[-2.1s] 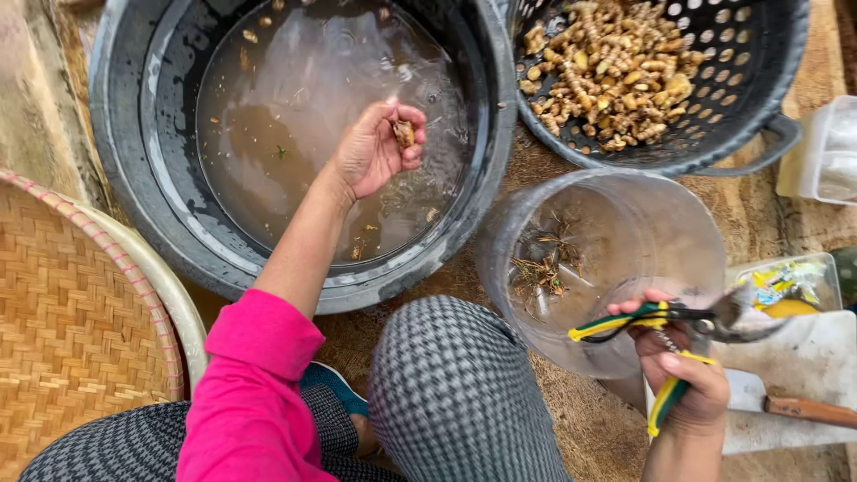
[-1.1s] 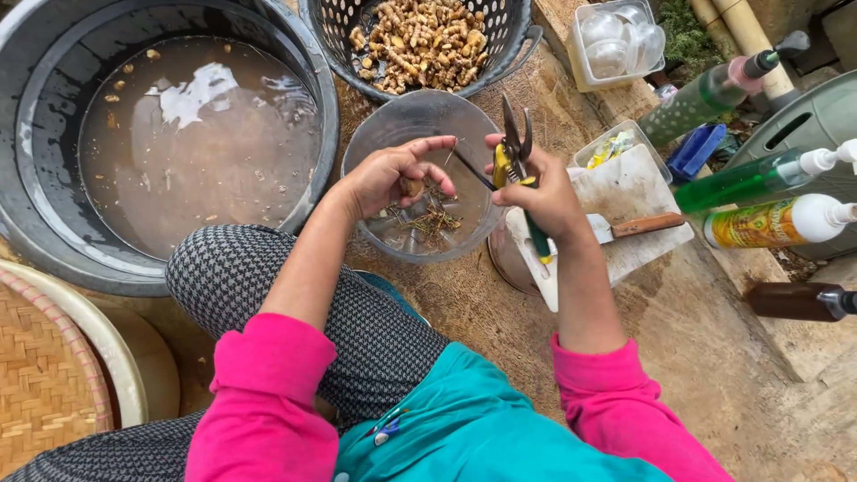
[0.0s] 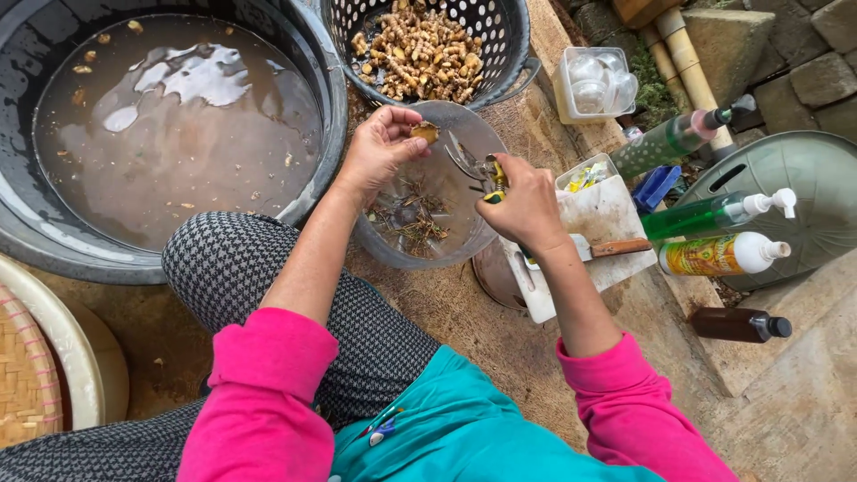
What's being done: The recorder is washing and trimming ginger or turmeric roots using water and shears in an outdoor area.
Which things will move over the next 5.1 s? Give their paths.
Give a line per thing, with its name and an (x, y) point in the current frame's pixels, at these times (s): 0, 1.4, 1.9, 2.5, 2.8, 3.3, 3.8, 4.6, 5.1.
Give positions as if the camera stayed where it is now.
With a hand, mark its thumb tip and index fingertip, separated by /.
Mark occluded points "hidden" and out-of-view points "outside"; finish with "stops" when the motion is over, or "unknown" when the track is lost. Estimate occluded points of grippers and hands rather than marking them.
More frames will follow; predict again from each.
yellow and green pruning shears: (490, 177) (480, 175) (474, 177) (485, 177) (479, 177) (484, 176) (491, 174) (493, 207) (524, 212)
small brown turmeric piece: (424, 133) (425, 146) (427, 153) (433, 152) (436, 150) (441, 153) (434, 148) (421, 143) hidden
left hand: (427, 140)/(422, 116) (427, 146)/(422, 135) (428, 151)/(422, 147) (431, 154)/(437, 139) (431, 152)/(438, 144) (434, 153)/(444, 145) (431, 149)/(440, 143) (408, 139)/(422, 124) (459, 112)/(446, 101)
right hand: (483, 202)/(497, 156) (472, 196)/(489, 154) (467, 193)/(484, 180) (475, 199)/(490, 167) (474, 193)/(491, 161) (476, 187)/(493, 179) (484, 194)/(499, 156) (491, 202)/(462, 206) (519, 214)/(493, 204)

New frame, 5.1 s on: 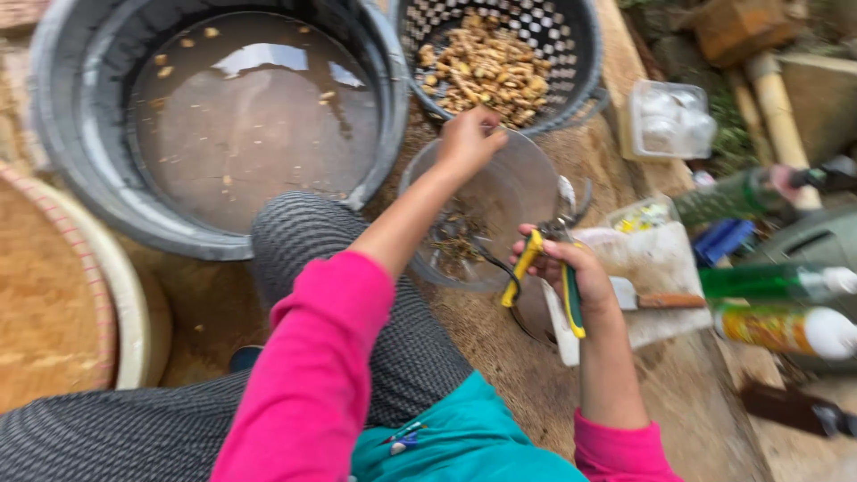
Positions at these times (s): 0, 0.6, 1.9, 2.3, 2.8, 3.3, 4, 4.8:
yellow and green pruning shears: (554, 244) (582, 262) (580, 243) (578, 237) (575, 232) (576, 227) (580, 216) (573, 223)
left hand: (504, 136)/(494, 124) (327, 111)/(344, 99) unknown
right hand: (549, 244)/(524, 231) (604, 271)/(560, 257) (596, 253)/(563, 242) (592, 248)/(563, 237) (588, 241)/(559, 230) (588, 237)/(559, 226) (587, 225)/(563, 209) (582, 232)/(558, 219)

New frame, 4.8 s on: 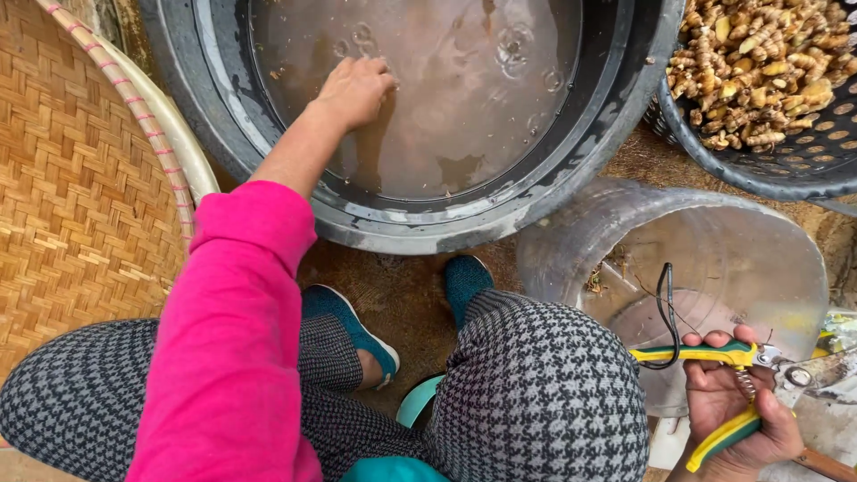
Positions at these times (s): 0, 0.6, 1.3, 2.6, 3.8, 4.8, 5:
yellow and green pruning shears: (761, 372) (750, 356) (780, 387) (780, 375) (781, 453) (778, 439) (798, 454)
large yellow turmeric piece: hidden hidden hidden (488, 115) (764, 292) (776, 312) (764, 289)
left hand: (382, 95)/(391, 83) (439, 181)/(439, 172) (431, 143)/(417, 102) (489, 104)/(490, 98) (750, 292)/(767, 277) (758, 314)/(771, 292) (753, 291)/(763, 275)
right hand: (769, 400)/(738, 345) (761, 382)/(732, 332) (789, 420)/(759, 358) (781, 400)/(766, 328) (737, 450)/(782, 441) (736, 421)/(765, 441) (741, 438)/(791, 435)

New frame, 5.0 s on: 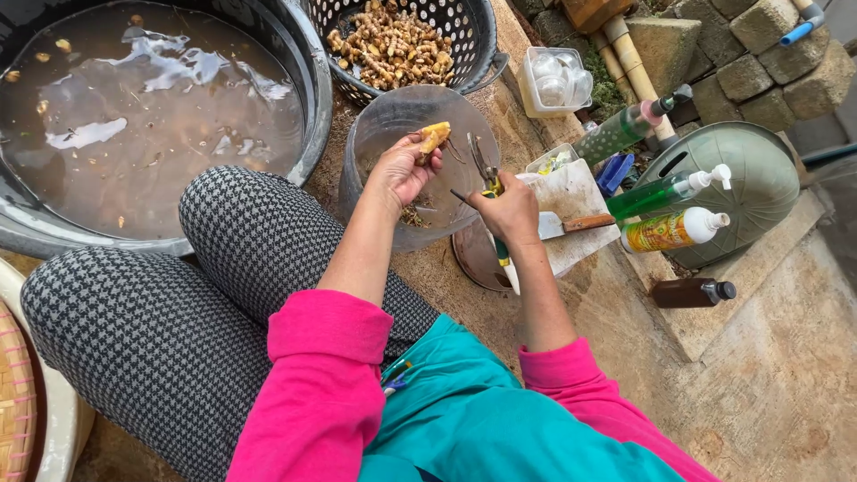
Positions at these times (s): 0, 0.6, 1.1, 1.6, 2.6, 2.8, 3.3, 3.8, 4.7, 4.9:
yellow and green pruning shears: (491, 186) (493, 182) (503, 182) (462, 147) (506, 59) (493, 137) (502, 170) (497, 173) (502, 179) (505, 177)
large yellow turmeric piece: (434, 137) (443, 136) (442, 133) (437, 144) (426, 139) (429, 141) (442, 145) (439, 148) (448, 160) (448, 154)
small knobby turmeric piece: hidden (427, 143) (426, 142) (418, 144) (401, 147) (408, 148) (418, 147) stops
left hand: (429, 139)/(430, 133) (432, 137)/(434, 121) (427, 139)/(432, 123) (430, 145)/(430, 132) (423, 141)/(405, 112) (427, 148)/(407, 116) (441, 155)/(424, 114) (441, 156)/(423, 115) (446, 167)/(428, 118) (444, 163)/(423, 122)
right hand: (468, 195)/(489, 185) (485, 203)/(505, 165) (484, 198)/(507, 167) (442, 161)/(455, 133) (490, 82)/(496, 64) (484, 153)/(489, 132) (501, 193)/(508, 161) (493, 193)/(504, 178) (498, 200)/(506, 174) (496, 195)/(511, 175)

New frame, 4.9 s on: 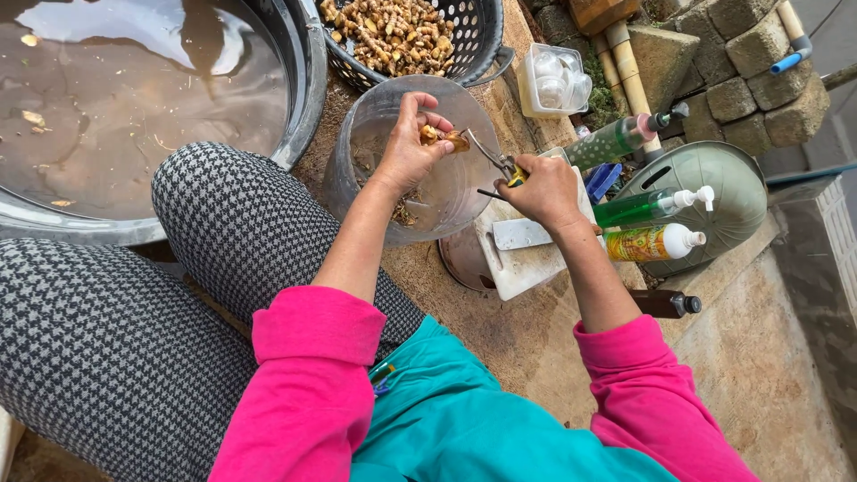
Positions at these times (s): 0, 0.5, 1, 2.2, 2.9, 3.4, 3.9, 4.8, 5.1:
yellow and green pruning shears: (510, 170) (504, 165) (503, 171) (478, 169) (506, 182) (502, 170) (506, 177) (500, 173) (499, 178)
large yellow turmeric piece: (457, 139) (452, 147) (451, 149) (456, 138) (458, 139) (466, 154) (468, 153) (464, 147) (462, 147)
left hand: (450, 148)/(435, 103) (453, 156)/(438, 102) (450, 149)/(434, 98) (460, 145)/(465, 143) (458, 133)/(463, 134) (469, 147)/(473, 148) (466, 146)/(473, 146) (460, 140)/(472, 139) (458, 140)/(467, 135)
right hand: (499, 188)/(516, 169) (506, 184)/(518, 154) (494, 186)/(510, 176) (476, 172)/(457, 150) (496, 201)/(508, 160) (491, 186)/(514, 157) (487, 185)/(507, 180) (483, 187)/(505, 180) (486, 188)/(508, 187)

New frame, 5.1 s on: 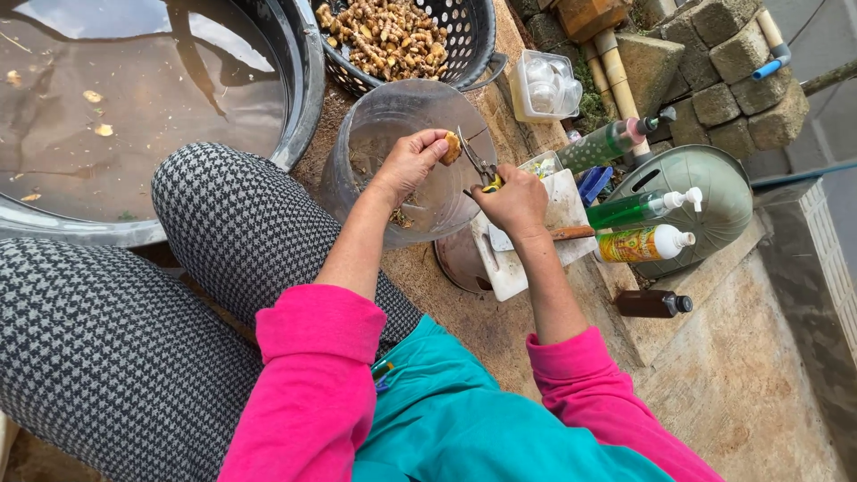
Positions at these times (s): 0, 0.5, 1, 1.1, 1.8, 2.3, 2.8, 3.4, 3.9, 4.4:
yellow and green pruning shears: (487, 177) (483, 203) (507, 205) (509, 198) (496, 184) (487, 172) (488, 162) (486, 169) (490, 218) (512, 228)
large yellow turmeric piece: (450, 147) (423, 127) hidden hidden hidden hidden hidden hidden hidden hidden
small knobby turmeric piece: hidden hidden (460, 43) (461, 77) (439, 119) (452, 120) (451, 122) (443, 115) (446, 42) hidden
left hand: (446, 140)/(455, 135) (419, 126)/(424, 132) (457, 7)/(473, 25) (462, 54)/(471, 60) (435, 112)/(442, 100) (447, 118)/(452, 109) (448, 122)/(453, 112) (438, 110)/(445, 103) (439, 32)/(437, 29) (171, 32)/(175, 31)
right hand: (475, 187)/(496, 185) (490, 193)/(452, 197) (514, 200)/(476, 194) (515, 196)/(480, 189) (476, 197)/(488, 170) (476, 187)/(502, 163) (476, 175)/(505, 150) (471, 179)/(493, 186) (499, 207)/(455, 212) (527, 220)/(484, 225)

